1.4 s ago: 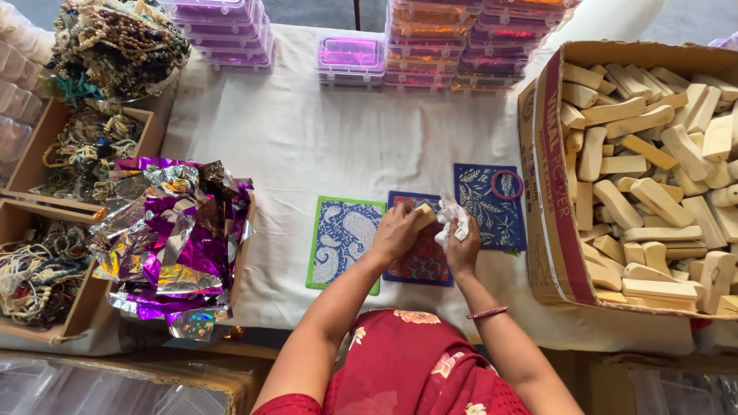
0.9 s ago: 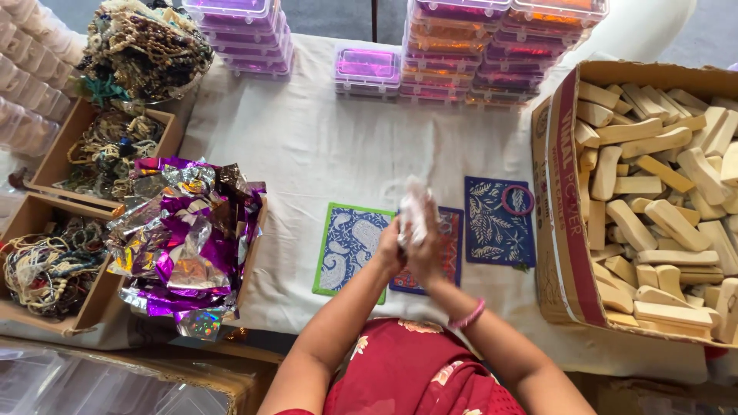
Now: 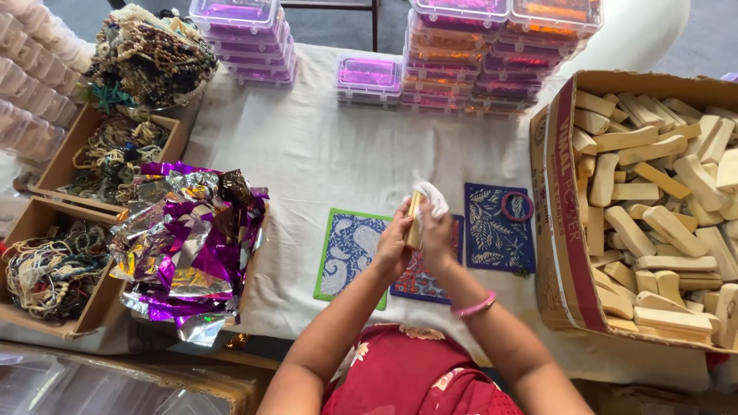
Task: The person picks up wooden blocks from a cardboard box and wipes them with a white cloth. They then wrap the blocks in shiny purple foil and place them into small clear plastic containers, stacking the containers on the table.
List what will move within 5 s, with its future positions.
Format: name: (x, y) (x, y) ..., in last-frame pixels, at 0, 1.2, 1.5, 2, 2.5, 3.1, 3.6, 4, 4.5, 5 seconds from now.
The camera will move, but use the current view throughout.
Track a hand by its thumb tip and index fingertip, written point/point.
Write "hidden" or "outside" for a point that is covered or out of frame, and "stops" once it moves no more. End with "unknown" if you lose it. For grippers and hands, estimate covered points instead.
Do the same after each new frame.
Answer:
white cloth: (431, 199) (422, 221) (410, 226) (409, 242) (446, 208) (444, 199) (432, 218) (424, 240) (437, 264) (426, 179)
pair of pale wooden blocks: (414, 220) (393, 225) (402, 246) (376, 218) (424, 230) (417, 224) (405, 218) (412, 230) (391, 226) (412, 249)
left hand: (407, 216)/(410, 198) (376, 209)/(393, 204) (393, 221)/(413, 215) (360, 206)/(354, 200) (415, 232)/(425, 213) (404, 219)/(413, 203) (396, 213)/(405, 199) (416, 236)/(417, 228) (379, 208)/(382, 203) (411, 223)/(426, 210)
right hand: (425, 202)/(422, 192) (414, 229)/(413, 215) (403, 233)/(410, 211) (397, 256)/(409, 233) (437, 211)/(437, 196) (449, 200)/(449, 196) (435, 209)/(432, 208) (415, 217)/(420, 225) (420, 236)/(412, 228) (413, 196)/(406, 188)

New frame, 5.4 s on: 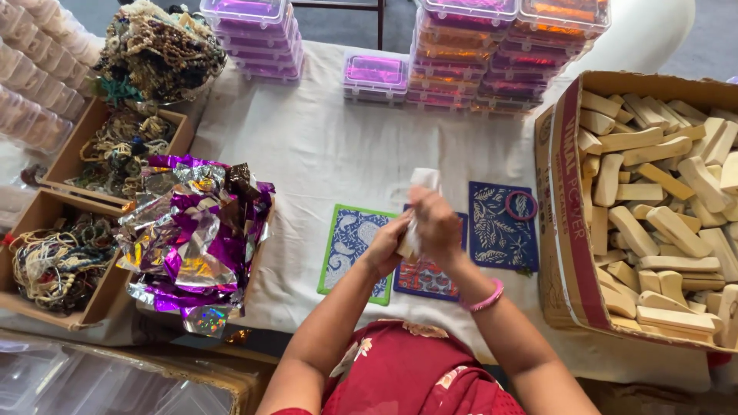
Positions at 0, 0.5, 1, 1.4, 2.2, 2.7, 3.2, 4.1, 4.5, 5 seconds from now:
white cloth: (423, 190) (431, 181) (428, 196) (413, 230) (421, 213) (435, 216) (416, 217) (409, 208) (408, 212) (418, 211)
pair of pale wooden blocks: (407, 242) (408, 243) (410, 243) (400, 219) hidden hidden hidden (415, 248) (408, 252) (399, 256)
left hand: (411, 217)/(425, 206) (404, 217)/(420, 208) (404, 216)/(426, 215) (391, 210)/(389, 194) (407, 216)/(419, 205) (397, 217)/(416, 210) (397, 242)/(393, 207) (409, 223)/(426, 222) (391, 222)/(409, 212) (403, 230)/(416, 226)
right hand: (419, 205)/(414, 193) (389, 232)/(394, 213) (408, 208)/(410, 198) (394, 239)/(423, 210) (389, 251)/(397, 222) (393, 244)/(396, 216) (401, 238)/(402, 216) (409, 211)/(406, 193) (393, 248)/(389, 227) (404, 234)/(406, 221)

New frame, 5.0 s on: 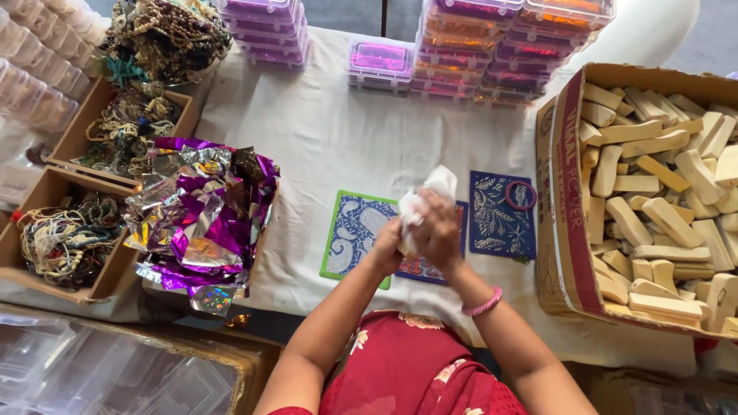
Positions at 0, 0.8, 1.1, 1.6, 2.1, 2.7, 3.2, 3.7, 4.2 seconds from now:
white cloth: (427, 196) (410, 200) (424, 191) (437, 205) (435, 218) (405, 222) (441, 189) (466, 191) (466, 191)
pair of pale wooden blocks: (405, 242) (408, 234) (410, 230) (434, 242) (419, 224) (389, 203) (410, 219) (393, 230) (384, 234)
left hand: (410, 216)/(423, 212) (383, 212)/(408, 207) (406, 214)/(416, 202) (428, 224)/(437, 215) (412, 216)/(402, 219) (379, 203)/(390, 187) (416, 231)/(408, 199) (360, 224)/(350, 205) (228, 228)/(197, 214)
right hand: (413, 219)/(415, 206) (379, 229)/(379, 213) (430, 191)/(427, 188) (439, 215)/(450, 188) (426, 235)/(429, 221) (387, 259)/(379, 246) (439, 186)/(441, 170) (403, 222)/(407, 209) (316, 252)/(310, 238)

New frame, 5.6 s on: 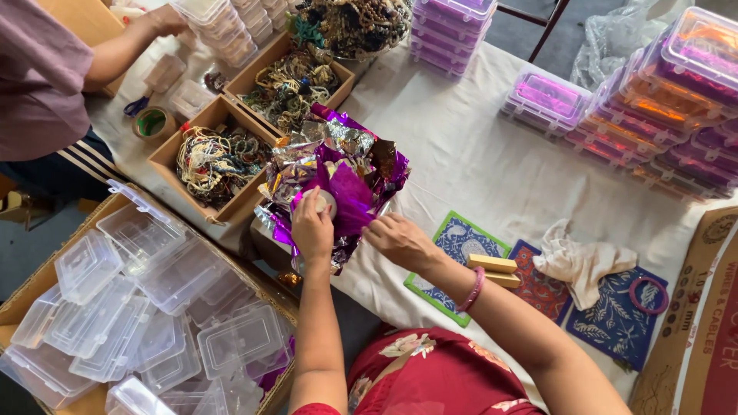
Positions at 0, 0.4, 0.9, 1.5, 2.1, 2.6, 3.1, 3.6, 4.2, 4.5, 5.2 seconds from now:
pair of pale wooden blocks: (494, 271) (494, 271) (494, 271) (509, 285) (507, 250) (500, 254) (511, 256) (512, 253) hidden hidden hidden
purple and silver foil sheet: (349, 198) (418, 196) (510, 232) (498, 207) (496, 223) (499, 224) (498, 222) (505, 225) (509, 223) (502, 222) (505, 236)
left hand: (328, 207)/(316, 187) (339, 193)/(329, 177) (499, 227)/(504, 217) (499, 252)/(500, 242) (482, 272)/(483, 251) (479, 271)/(494, 228) (487, 260)/(495, 250) (492, 263)/(492, 250) (497, 241)/(488, 236) (495, 234)/(490, 229) (483, 262)/(500, 237)
right hand: (375, 239)/(365, 228) (473, 229)/(464, 224) (519, 256)/(519, 251) (506, 299)/(511, 281) (499, 267)/(507, 243) (497, 270)/(498, 244) (517, 282)/(521, 272) (513, 265)/(520, 259) (502, 264)/(508, 244) (510, 251)/(505, 233) (503, 263)/(492, 243)

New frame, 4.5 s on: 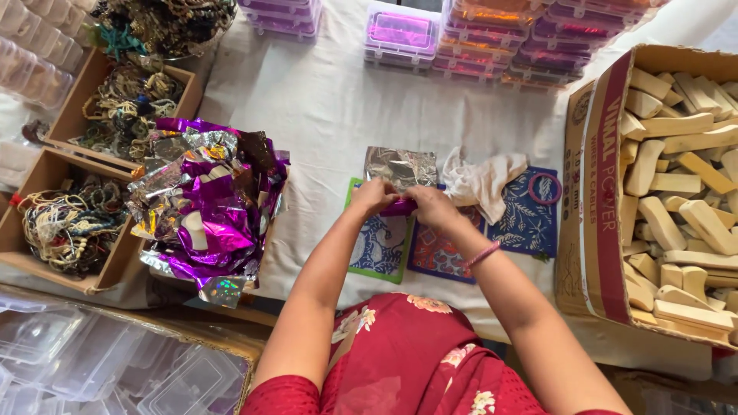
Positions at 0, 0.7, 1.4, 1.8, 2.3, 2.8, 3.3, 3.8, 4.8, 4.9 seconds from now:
purple and silver foil sheet: (401, 184) (408, 196) (403, 202) (406, 205) (411, 208) (406, 209) (412, 219) (417, 224) stops
left hand: (399, 197)/(395, 193) (395, 229)/(402, 201) (396, 233)/(403, 202) (400, 230)/(398, 212) (401, 226)/(402, 215) (400, 224)/(399, 217) (409, 229)/(414, 194) (412, 227)/(407, 215) (413, 237)/(411, 224) (412, 235)/(411, 224)
right hand: (415, 210)/(406, 195) (416, 222)/(402, 206) (417, 226)/(406, 208) (416, 227)/(407, 208) (418, 191)/(423, 183) (411, 223)/(415, 206) (421, 229)/(417, 202) (431, 234)/(424, 208) (429, 236)/(419, 205) (426, 233)/(416, 209)

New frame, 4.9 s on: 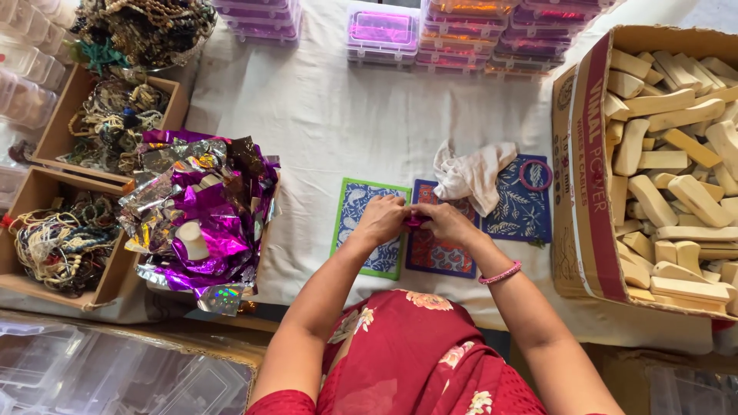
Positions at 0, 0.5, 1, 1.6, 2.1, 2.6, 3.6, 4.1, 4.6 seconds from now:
left hand: (408, 229)/(406, 218) (411, 217)/(407, 209) (407, 205)/(402, 200) (358, 189)/(355, 182) (373, 202)/(374, 191) (384, 204)/(388, 200) (409, 229)/(407, 211) (408, 226)/(406, 216) (405, 222)/(406, 218)
right hand: (421, 226)/(409, 203) (420, 214)/(413, 205) (416, 225)/(414, 201) (421, 226)/(416, 205) (429, 229)/(424, 206) (426, 229)/(425, 206) (421, 233)/(417, 212) (417, 222)/(416, 214) (418, 222)/(417, 219)

